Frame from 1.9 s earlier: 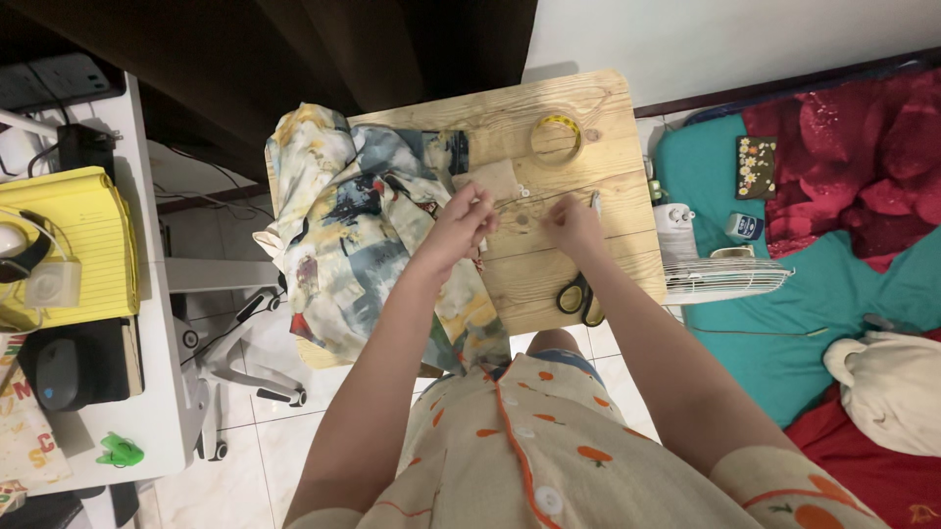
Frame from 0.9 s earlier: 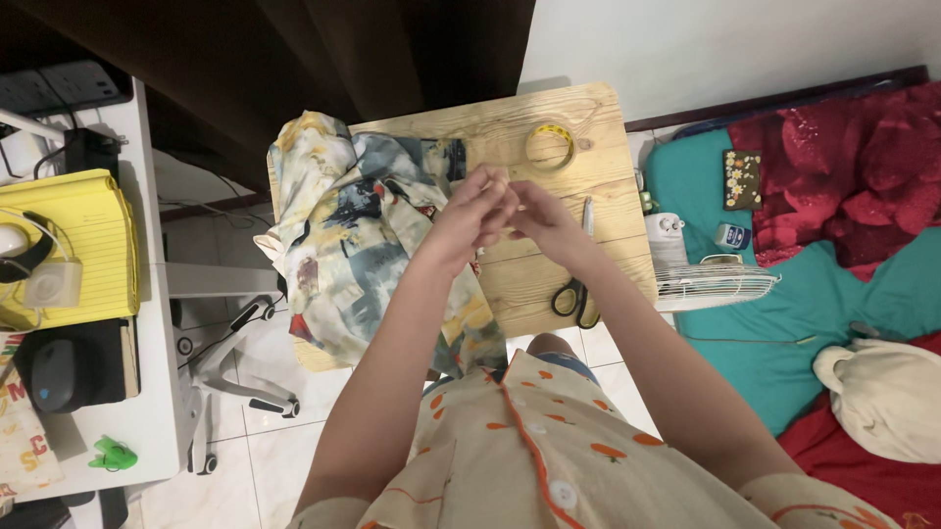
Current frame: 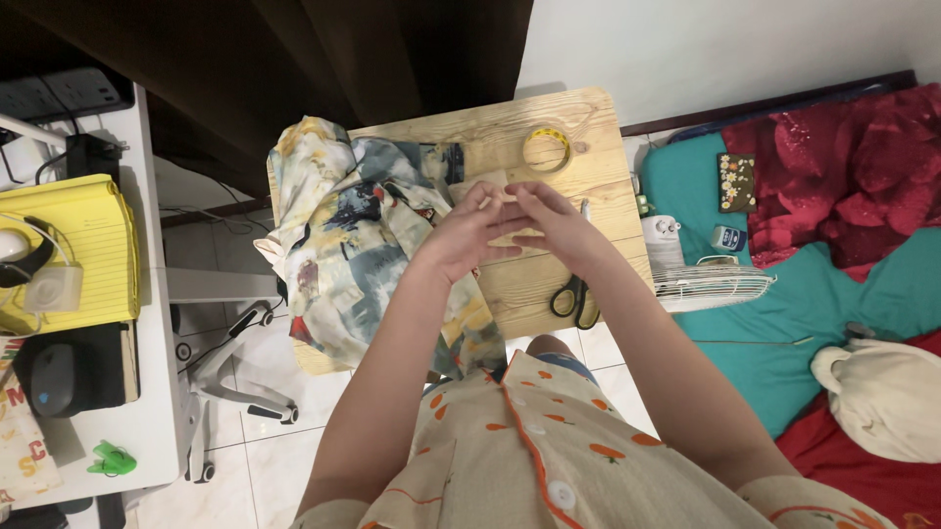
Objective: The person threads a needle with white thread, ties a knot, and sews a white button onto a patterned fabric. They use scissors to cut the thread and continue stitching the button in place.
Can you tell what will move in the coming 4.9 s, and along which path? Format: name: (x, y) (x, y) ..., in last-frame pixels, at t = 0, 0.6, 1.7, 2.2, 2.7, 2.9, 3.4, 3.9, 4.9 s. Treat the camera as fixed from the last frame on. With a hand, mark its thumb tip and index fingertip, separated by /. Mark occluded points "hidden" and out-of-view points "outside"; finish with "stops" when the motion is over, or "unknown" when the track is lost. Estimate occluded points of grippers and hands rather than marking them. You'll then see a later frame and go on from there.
white thread: (507, 195) (503, 204) (511, 220) (506, 223) (515, 209) (498, 206) (503, 205) (503, 205) (505, 215)
left hand: (497, 193)/(504, 200) (499, 195)/(499, 202) (470, 192)/(473, 181) (455, 186)/(460, 178) (481, 185)/(479, 190) (491, 189)/(491, 194) (501, 195)/(506, 203) (501, 197)/(503, 204) (499, 222)/(500, 221)
right hand: (525, 194)/(510, 195) (507, 216)/(505, 212) (529, 262)/(527, 258) (550, 279)/(551, 282) (530, 242)/(524, 230) (528, 200)/(502, 205) (510, 214)/(501, 217) (506, 213)/(500, 214) (502, 233)/(508, 227)

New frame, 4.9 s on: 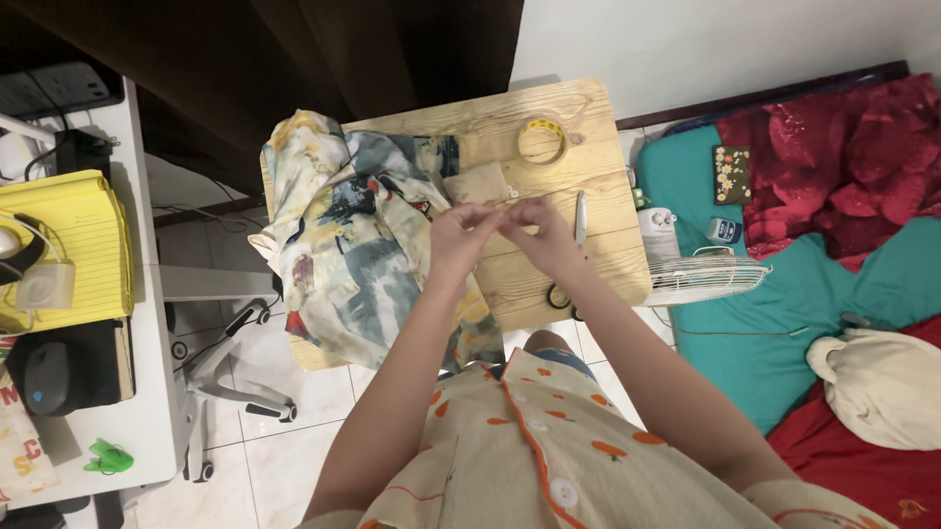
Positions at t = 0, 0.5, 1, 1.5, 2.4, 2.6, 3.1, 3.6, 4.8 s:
black-handled scissors: (576, 250) (576, 250) (576, 250) (612, 234) hidden hidden hidden (551, 273) hidden
white thread: (504, 210) (499, 210) (522, 215) (513, 215) (475, 207) (474, 208) (477, 210) (481, 210) (481, 196)
left hand: (498, 217)/(499, 216) (488, 205)/(494, 209) (518, 209)/(519, 211) (511, 214)/(510, 214) (465, 199)/(468, 203) (467, 203)/(468, 205) (477, 211)/(479, 214) (473, 213)/(475, 214) (469, 199)/(476, 195)
right hand: (501, 228)/(507, 223) (555, 244)/(562, 240) (559, 271)/(578, 271) (564, 285)/(584, 254) (571, 289)/(536, 287) (564, 287)/(530, 287) (550, 280)/(529, 272) (559, 263)/(544, 260) (565, 269)/(540, 266)

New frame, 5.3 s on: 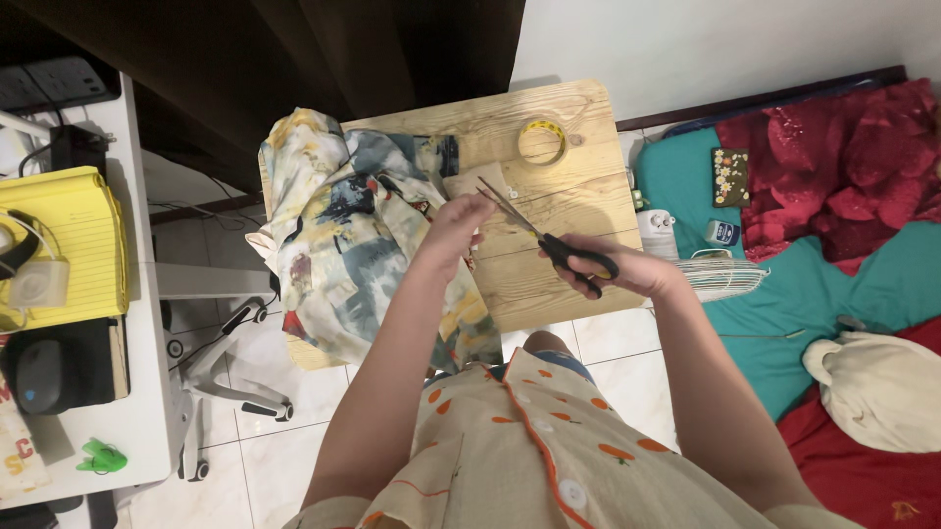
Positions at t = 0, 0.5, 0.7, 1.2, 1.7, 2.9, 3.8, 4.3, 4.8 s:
black-handled scissors: (547, 242) (552, 240) (555, 237) (540, 233) (546, 223) (590, 230) (591, 242) stops
white thread: (490, 201) (492, 196) (491, 192) (498, 196) (495, 204) (512, 175) (476, 183) (456, 176) (450, 189)
left hand: (489, 205)/(492, 210) (490, 207)/(495, 201) (486, 203)/(492, 202) (502, 201)/(505, 206) (497, 206)/(492, 213) (506, 176)/(508, 181) (382, 160)/(384, 162) (312, 168)/(314, 166) (292, 157)/(295, 163)
right hand: (568, 261)/(541, 255) (566, 263)/(545, 252) (582, 257)/(548, 252) (568, 253)/(533, 251) (561, 256)/(545, 238) (593, 265)/(608, 230) (561, 198)/(557, 222) (591, 177)/(585, 202) (585, 216)/(574, 218)

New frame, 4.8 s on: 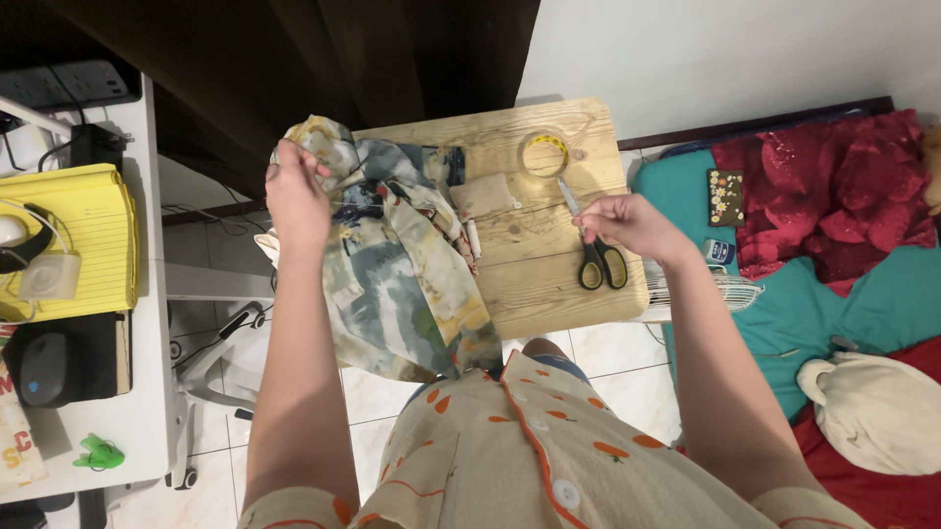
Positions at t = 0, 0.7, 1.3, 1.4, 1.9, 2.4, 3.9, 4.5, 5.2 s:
white thread: (456, 193) (507, 202) (535, 209) (535, 207) (532, 206) (519, 190) (513, 196) (521, 209) (524, 209)
left hand: (304, 157)/(307, 163) (424, 205)/(435, 189) (510, 227)/(505, 235) (504, 221)/(495, 230) (497, 218)/(488, 227) (473, 204)/(477, 204) (496, 179)/(506, 181) (511, 211)/(513, 190) (503, 201)/(508, 176)
right hand: (586, 222)/(575, 224) (579, 234)/(566, 223) (567, 224)/(550, 214) (568, 228)/(549, 220) (579, 197)/(573, 199) (610, 154)/(605, 163) (523, 205)/(519, 211) (531, 216)/(528, 220) (534, 219)/(531, 222)

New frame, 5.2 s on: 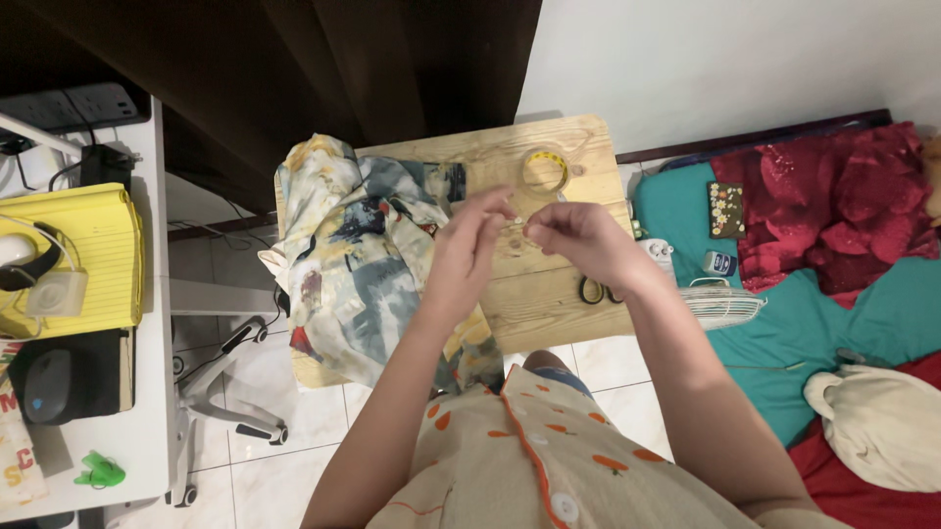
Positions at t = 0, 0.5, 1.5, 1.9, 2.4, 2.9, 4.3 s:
left hand: (501, 218)/(506, 194) (511, 228)/(516, 217) (511, 224)/(511, 217) (506, 217)/(508, 210) (505, 214)/(510, 213) (518, 218)/(520, 222) (512, 220)/(509, 217)
right hand: (532, 234)/(529, 237) (530, 233)/(527, 236) (531, 230)/(527, 232) (540, 222)/(540, 214) (535, 225)/(532, 216) (533, 213)/(524, 202) (536, 216)/(529, 209)

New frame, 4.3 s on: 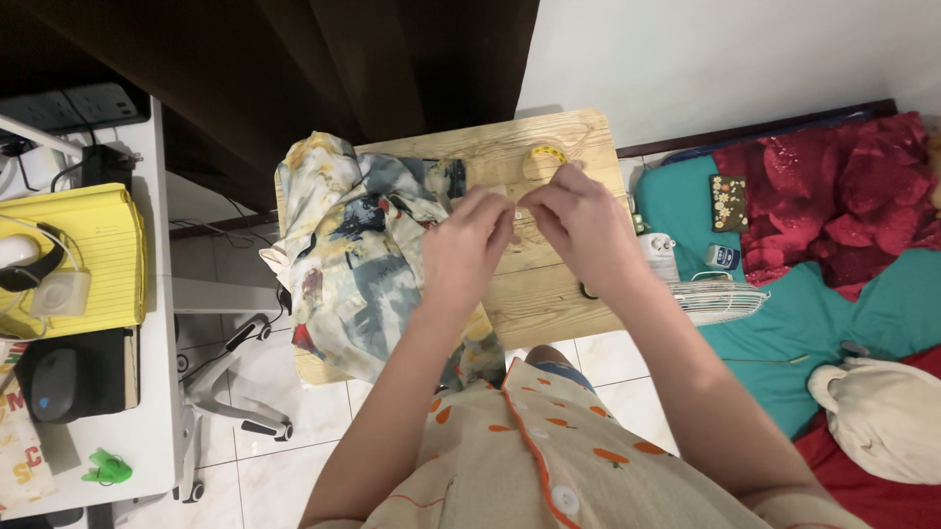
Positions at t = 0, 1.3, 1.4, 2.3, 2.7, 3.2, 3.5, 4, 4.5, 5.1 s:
white thread: (519, 204) (525, 201) (525, 203) (525, 199) (534, 221) (527, 203) stops
left hand: (511, 215)/(507, 213) (518, 214)/(517, 208) (517, 214)/(514, 210) (516, 211)/(514, 203) (523, 225)/(523, 222) (523, 211)/(524, 211) (515, 204)/(515, 185) (526, 210)/(527, 197) (532, 215)/(533, 204) (526, 209)/(521, 205)
right hand: (535, 211)/(528, 204) (534, 211)/(530, 205) (539, 214)/(535, 205) (535, 215)/(531, 202) (552, 228)/(546, 219) (537, 210)/(531, 204) (536, 210)/(529, 206) (537, 213)/(528, 209) (537, 215)/(530, 209) (542, 209)/(538, 197)

